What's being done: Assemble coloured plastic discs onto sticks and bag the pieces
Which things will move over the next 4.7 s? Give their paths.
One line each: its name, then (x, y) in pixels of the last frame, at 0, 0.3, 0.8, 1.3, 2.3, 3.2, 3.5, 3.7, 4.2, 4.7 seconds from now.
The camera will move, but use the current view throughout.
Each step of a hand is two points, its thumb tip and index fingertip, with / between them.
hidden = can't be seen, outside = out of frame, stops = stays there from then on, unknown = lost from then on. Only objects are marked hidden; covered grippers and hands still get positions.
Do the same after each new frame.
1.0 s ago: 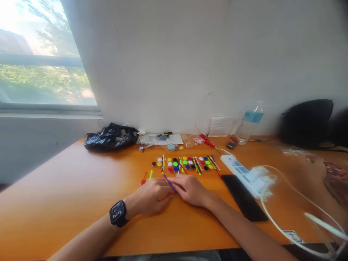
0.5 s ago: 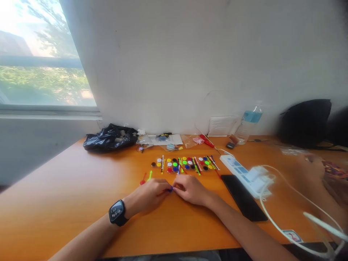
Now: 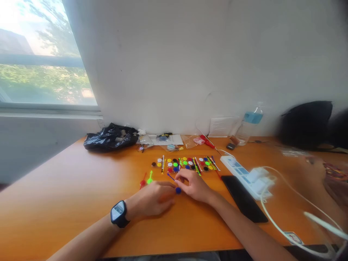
blue plastic stick: (172, 178) (173, 179) (172, 177) (172, 183) (174, 186) (174, 188) (173, 188) (173, 187) (173, 189) hidden
left hand: (172, 200)/(175, 201) (168, 181)/(172, 179) (167, 178)/(169, 181) (168, 183)/(170, 185) (173, 189)/(170, 192) (173, 189)/(173, 193) (172, 189)/(173, 191) (171, 188)/(171, 191) (172, 191)/(170, 193) (171, 191)/(171, 196)
right hand: (177, 181)/(177, 184) (175, 180)/(175, 182) (177, 175)/(177, 177) (175, 182)/(179, 186) (173, 186)/(176, 189) (175, 188)/(179, 191) (174, 188)/(178, 190) (174, 187)/(177, 188) (174, 190)/(177, 189) (174, 190)/(177, 188)

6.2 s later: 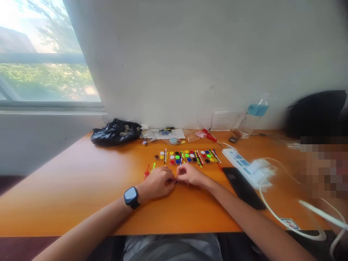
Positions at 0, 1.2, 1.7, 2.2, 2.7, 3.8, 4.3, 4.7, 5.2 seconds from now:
blue plastic stick: hidden (175, 180) (175, 180) (175, 180) (175, 182) (164, 174) (159, 176) (155, 178) (149, 181)
left hand: (171, 181)/(171, 186) (168, 165)/(162, 175) (165, 162)/(159, 173) (158, 156)/(153, 160) (178, 189)/(178, 183) (166, 174)/(160, 177) (156, 169)/(156, 170) (150, 171)/(149, 172) (149, 170)/(145, 171)
right hand: (176, 180)/(179, 179) (179, 164)/(181, 169) (180, 164)/(185, 171) (182, 165)/(188, 172) (181, 164)/(186, 171) (179, 166)/(185, 173) (179, 167)/(185, 173) stops

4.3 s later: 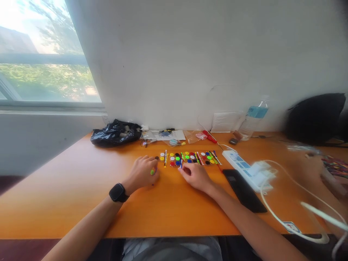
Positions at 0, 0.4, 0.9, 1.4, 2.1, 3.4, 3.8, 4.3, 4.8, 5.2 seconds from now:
blue plastic stick: (159, 178) (155, 180) (150, 183) (150, 176) stops
white plastic stick: (166, 157) (166, 157) (166, 157) (166, 157) (166, 157) (170, 146) (180, 177) (183, 168) (180, 168) (177, 167)
white plastic disc: (162, 154) (162, 154) (162, 154) (162, 154) hidden hidden hidden (183, 179) (173, 173) (171, 173)
green disc-and-stick spinner: (153, 172) (150, 172) (151, 167) (145, 171) stops
left hand: (156, 170)/(156, 172) (151, 173)/(149, 173) (149, 172)/(145, 173) (160, 155)/(161, 154) (159, 150)/(160, 152) (169, 148)/(166, 152) (180, 174)/(178, 180) (187, 181)/(189, 180) (175, 175)/(176, 173) (176, 178)/(175, 173)
right hand: (180, 169)/(185, 175) (180, 170)/(185, 176) (179, 171)/(185, 177) (178, 174)/(184, 180) (178, 174)/(184, 180) (178, 169)/(180, 172) (179, 165)/(180, 173) (183, 160)/(180, 167) (180, 169)/(178, 171) (180, 168)/(176, 166)

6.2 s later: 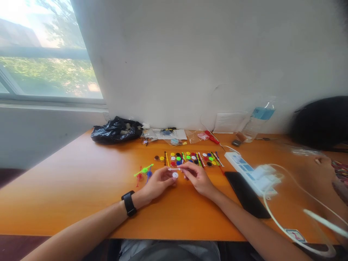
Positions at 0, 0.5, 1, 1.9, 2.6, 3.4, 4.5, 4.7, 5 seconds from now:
white plastic stick: (176, 169) (174, 173) (174, 176) (176, 180) (176, 180) (176, 175) (174, 177) (176, 179) (175, 175)
left hand: (180, 177)/(179, 173) (181, 177)/(179, 176) (180, 177)/(178, 175) (171, 184)/(175, 181) (177, 184)/(179, 183) (176, 173)/(173, 173) (175, 177)/(174, 174) (174, 179)/(174, 176) (174, 179)/(172, 176)
right hand: (182, 170)/(178, 170) (180, 175)/(178, 175) (179, 176)/(178, 178) (178, 181)/(181, 181) (180, 180)/(182, 179) (192, 170)/(200, 189) (193, 164)/(195, 184) stops

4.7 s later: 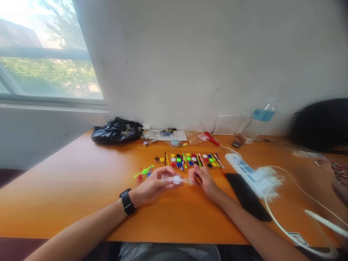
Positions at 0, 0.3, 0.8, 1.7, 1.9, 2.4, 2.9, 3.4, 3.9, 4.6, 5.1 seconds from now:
white plastic stick: (177, 180) (176, 176) (176, 176) (178, 179) (177, 177) (178, 179) (172, 179) (167, 180) (162, 180) (162, 181) (158, 169)
white plastic disc: (177, 180) (176, 177) (176, 176) (177, 178) (177, 177) (176, 179) (171, 179) (167, 179) (162, 180) (161, 180) (158, 169)
green disc-and-stick spinner: (145, 171) (145, 171) (145, 171) (145, 171) (145, 171) (145, 171) (145, 171) (145, 171) (145, 171) (145, 171) (153, 172)
left hand: (175, 181)/(175, 177) (175, 180)/(173, 178) (175, 181)/(173, 178) (177, 178)/(178, 175) (170, 168)/(177, 174) (181, 179)/(179, 179) (176, 185)/(179, 188) (171, 185)/(175, 188) (165, 181)/(165, 181) (161, 172)/(154, 162) (156, 182)/(162, 173)
right hand: (195, 164)/(196, 185) (194, 163)/(195, 185) (193, 164)/(195, 185) (192, 165)/(194, 185) (193, 165)/(194, 186) (190, 167)/(191, 183) (177, 188)/(183, 188) (178, 185)/(183, 190) (178, 185)/(185, 191) (177, 186)/(180, 191) (178, 185)/(181, 191)

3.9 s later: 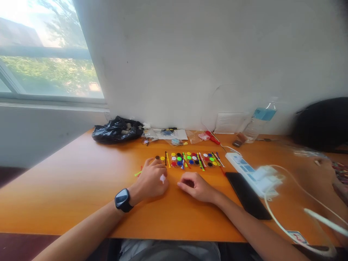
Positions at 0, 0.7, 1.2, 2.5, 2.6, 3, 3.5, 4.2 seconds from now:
white plastic stick: (163, 179) (162, 179) (158, 168) (144, 166) (144, 166) hidden hidden hidden
white plastic disc: (163, 178) (162, 179) (158, 168) hidden hidden hidden hidden hidden
green disc-and-stick spinner: (138, 174) (138, 174) (153, 171) (152, 170) (152, 170) (157, 171) (150, 171) (142, 173)
left hand: (165, 180)/(165, 180) (161, 171)/(154, 161) (156, 181)/(162, 172) (145, 172)/(148, 165) (145, 170)/(147, 163) (154, 179)/(161, 168) (149, 179)/(154, 165) (149, 175)/(147, 171)
right hand: (178, 184)/(185, 189) (177, 185)/(180, 189) (178, 184)/(181, 190) (178, 183)/(182, 191) (179, 183)/(182, 191) (178, 182)/(183, 191) (179, 182)/(181, 189) (172, 189)/(167, 175)

